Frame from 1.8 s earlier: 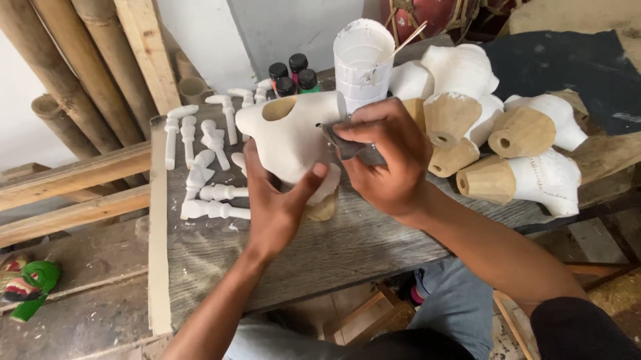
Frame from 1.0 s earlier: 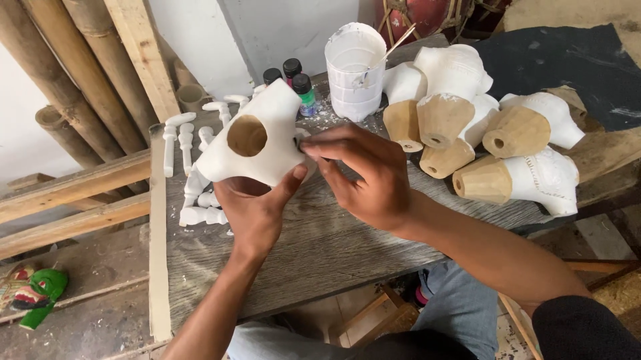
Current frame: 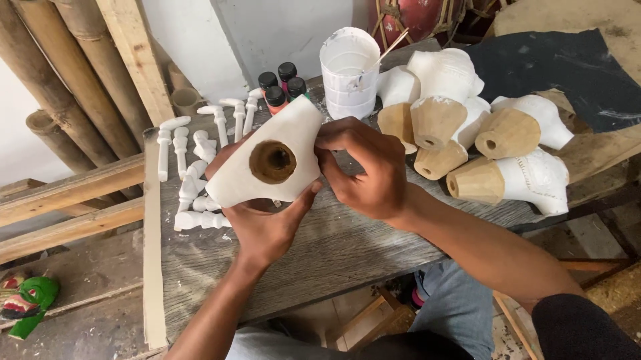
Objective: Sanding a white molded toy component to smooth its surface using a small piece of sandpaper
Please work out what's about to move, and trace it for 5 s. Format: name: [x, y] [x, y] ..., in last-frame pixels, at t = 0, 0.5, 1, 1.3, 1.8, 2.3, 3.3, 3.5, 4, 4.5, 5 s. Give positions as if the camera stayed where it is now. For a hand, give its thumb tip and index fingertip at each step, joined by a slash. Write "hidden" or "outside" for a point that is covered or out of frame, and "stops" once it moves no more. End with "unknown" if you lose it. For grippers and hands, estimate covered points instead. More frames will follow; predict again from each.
white-painted wooden puppet torso: [271, 157] [268, 152] [260, 150] [262, 146] [260, 142] [265, 144] [269, 145] [270, 146] [270, 145] [265, 144] [259, 147]
small gray piece of sandpaper: [340, 160] [315, 138] [303, 142] [302, 139] [299, 144] [305, 138] [311, 140] [331, 154] [334, 154] [308, 137] [306, 137]
left hand: [312, 186]/[269, 144] [309, 182]/[253, 135] [306, 176]/[270, 143] [302, 166]/[272, 137] [297, 164]/[275, 138] [302, 162]/[277, 139] [311, 169]/[275, 131] [309, 171]/[273, 131] [310, 171]/[252, 136] [297, 167]/[242, 134] [307, 167]/[240, 134]
right hand: [320, 144]/[316, 148] [330, 142]/[320, 150] [316, 146]/[307, 153] [316, 142]/[306, 149] [317, 151]/[300, 156] [317, 144]/[308, 143] [317, 150]/[308, 148] [321, 149]/[314, 145] [319, 148]/[312, 147] [316, 145]/[310, 142] [315, 146]/[311, 142]

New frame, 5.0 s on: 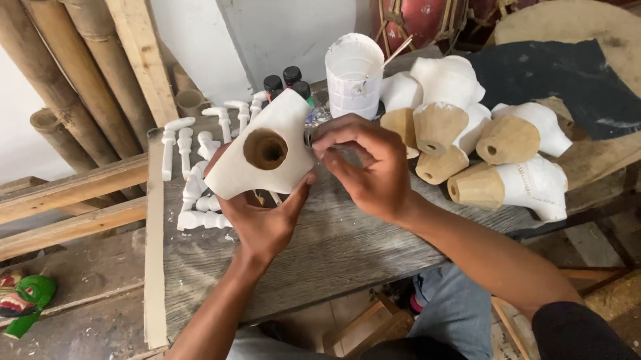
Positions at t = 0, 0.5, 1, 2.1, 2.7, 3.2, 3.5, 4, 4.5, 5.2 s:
white-painted wooden puppet torso: [265, 150] [263, 161] [265, 164] [266, 148] [272, 146] [275, 151] [276, 146] [275, 146] [274, 148] [270, 148]
left hand: [311, 170]/[247, 138] [315, 178]/[247, 141] [313, 183]/[254, 141] [314, 177]/[268, 148] [311, 175]/[256, 147] [314, 173]/[251, 148] [314, 168]/[247, 144] [311, 168]/[236, 140] stops

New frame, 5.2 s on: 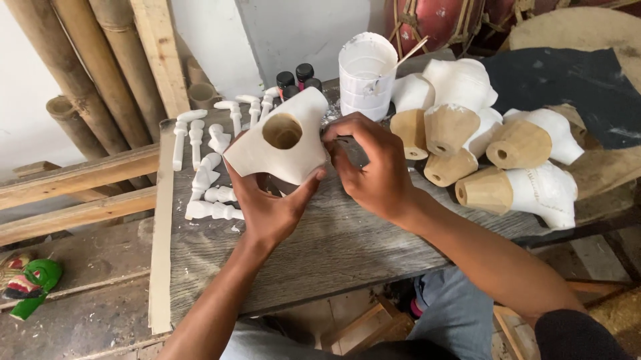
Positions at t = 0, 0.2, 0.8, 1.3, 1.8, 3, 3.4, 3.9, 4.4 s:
small gray piece of sandpaper: [327, 134] [324, 132] [330, 132] [326, 132] [354, 149] [351, 150] [326, 136] [327, 135] [351, 148]
left hand: [317, 169]/[247, 134] [321, 170]/[254, 132] [325, 168]/[260, 134] [321, 167]/[258, 135] [322, 175]/[252, 134] [322, 170]/[247, 133] [316, 179]/[245, 135] [317, 175]/[239, 134] [325, 182]/[247, 138]

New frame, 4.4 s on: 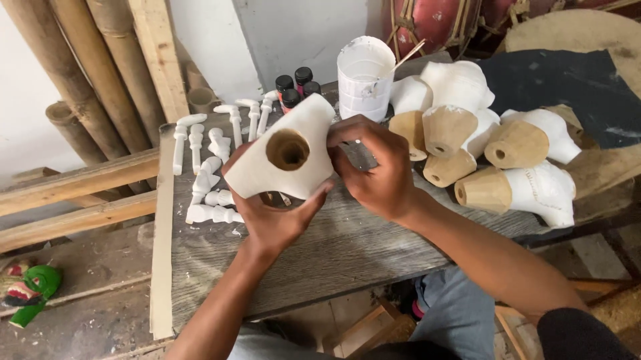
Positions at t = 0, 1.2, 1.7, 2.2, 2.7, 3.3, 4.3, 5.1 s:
small gray piece of sandpaper: [349, 150] [325, 133] [326, 136] [324, 136] [325, 136] [322, 137] [322, 136] [339, 128]
left hand: [323, 184]/[245, 142] [318, 180]/[248, 141] [317, 174]/[248, 138] [314, 171]/[253, 136] [315, 177]/[250, 136] [318, 169]/[248, 139] [313, 169]/[250, 138] [323, 170]/[254, 137]
right hand: [333, 142]/[327, 143] [331, 139]/[327, 141] [332, 142]/[326, 141] [334, 141]/[327, 140] [333, 141]/[329, 141] [331, 141]/[326, 143] [330, 142]/[323, 142] [345, 130]/[350, 107]

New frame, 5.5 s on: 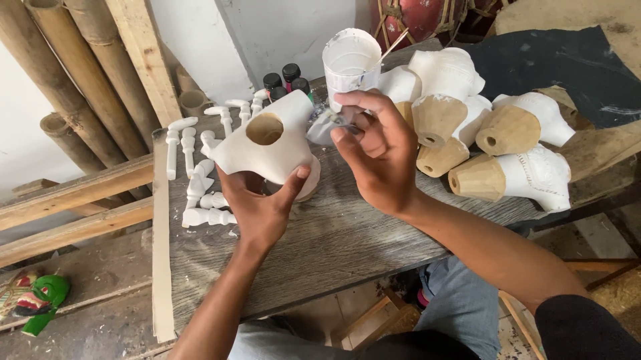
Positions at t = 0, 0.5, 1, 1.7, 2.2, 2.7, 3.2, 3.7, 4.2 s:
white-painted wooden puppet torso: [271, 143] [268, 144] [263, 144] [258, 148] [257, 149] [269, 156] [264, 148] [263, 151] [284, 161]
small gray piece of sandpaper: [327, 127] [311, 132] [310, 136] [309, 135] [302, 138] [315, 142] [303, 138] [308, 153] [316, 135]
left hand: [307, 169]/[232, 139] [306, 172]/[228, 144] [305, 170]/[224, 142] [301, 169]/[216, 145] [301, 176]/[218, 146] [315, 178]/[238, 146] [304, 169]/[227, 144] [302, 176]/[219, 151] [318, 191]/[231, 133]
right hand: [338, 128]/[341, 100] [321, 140]/[315, 125] [311, 147]/[307, 138] [316, 142]/[310, 130] [315, 146]/[301, 138] [320, 143]/[307, 132] [311, 147]/[304, 138] [320, 158]/[306, 156] [328, 135]/[309, 126]

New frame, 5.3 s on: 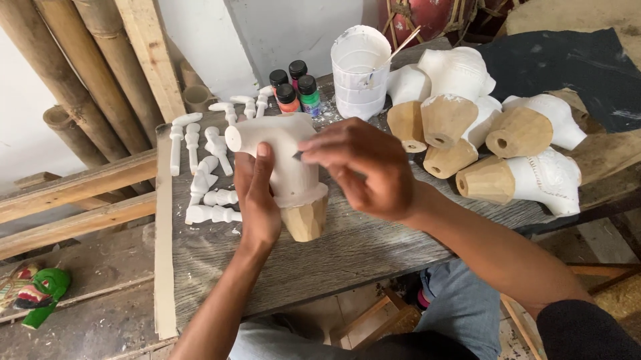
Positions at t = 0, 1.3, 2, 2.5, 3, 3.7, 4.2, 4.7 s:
small gray piece of sandpaper: [301, 156] [326, 173] [305, 174] [325, 154] [306, 177] [304, 174] [317, 163] [297, 147]
left hand: [264, 146]/[281, 155] [284, 152]/[292, 131] [280, 151]/[293, 131] [281, 147]/[291, 124] [290, 145]/[280, 118] [277, 146]/[287, 124] [282, 145]/[288, 121] [274, 144]/[279, 122]
right hand: [321, 159]/[309, 158] [310, 175]/[309, 170] [301, 173]/[290, 169] [317, 160]/[308, 150] [308, 174]/[294, 168] [301, 173]/[291, 167] [310, 166]/[299, 160] [296, 153]/[290, 143]

